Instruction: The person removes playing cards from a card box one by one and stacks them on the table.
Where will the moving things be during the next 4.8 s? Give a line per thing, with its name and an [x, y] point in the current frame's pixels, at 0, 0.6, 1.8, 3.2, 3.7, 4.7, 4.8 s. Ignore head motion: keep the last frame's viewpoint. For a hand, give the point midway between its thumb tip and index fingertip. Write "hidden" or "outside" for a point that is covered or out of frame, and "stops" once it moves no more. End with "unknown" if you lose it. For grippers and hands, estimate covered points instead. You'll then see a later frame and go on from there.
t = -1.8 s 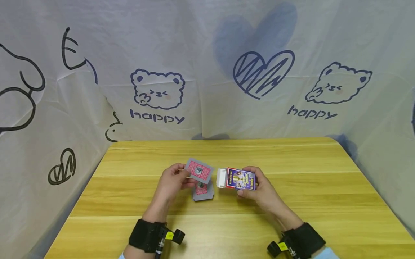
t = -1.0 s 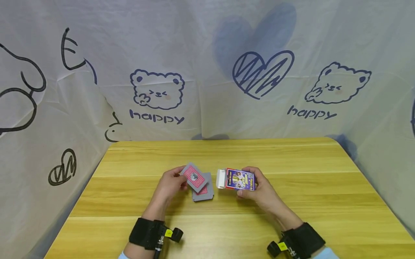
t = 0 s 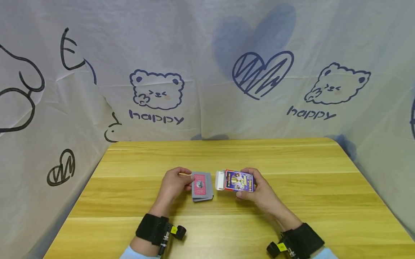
purple playing card box: [238, 181] hidden [237, 182] [231, 190] [233, 187] [235, 184] [235, 184]
left hand: [192, 172] [193, 174] [192, 174] [214, 189] [210, 185] [202, 172] [202, 172]

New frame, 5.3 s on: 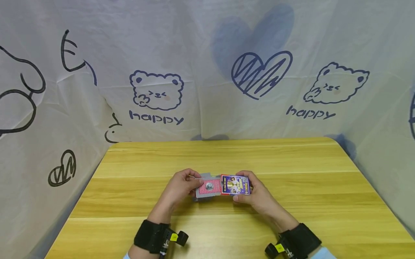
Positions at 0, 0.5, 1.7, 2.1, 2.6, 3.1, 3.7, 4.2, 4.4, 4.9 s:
pink-backed playing card: [209, 187] [202, 186] [195, 177] [198, 181] [200, 185] [200, 186] [201, 181] stops
left hand: [201, 176] [197, 176] [190, 178] [192, 180] [191, 183] [191, 185] [191, 186] [191, 183] [199, 182] [213, 186]

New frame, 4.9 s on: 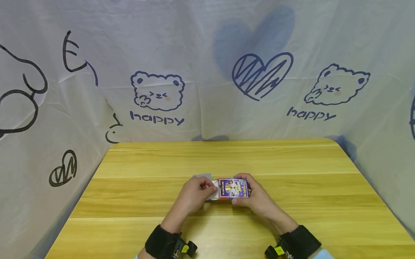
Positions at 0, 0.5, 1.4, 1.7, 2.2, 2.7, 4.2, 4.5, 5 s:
pink-backed playing card: hidden hidden [215, 188] [214, 186] [211, 185] [206, 185] [199, 176] [202, 179] [200, 182]
left hand: [214, 187] [214, 190] [208, 186] [205, 183] [201, 177] [198, 176] [191, 178] [193, 182] [193, 184]

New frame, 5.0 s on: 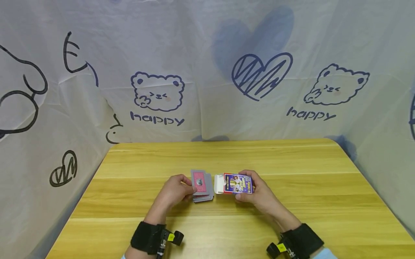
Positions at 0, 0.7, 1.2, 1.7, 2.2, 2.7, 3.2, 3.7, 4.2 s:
left hand: [193, 184] [194, 189] [194, 186] [202, 176] [208, 178] [208, 177] [194, 173] [185, 179] [184, 181]
right hand: [235, 181] [235, 181] [236, 181] [235, 181] [235, 182] [235, 183] [237, 178] [235, 171] [232, 171]

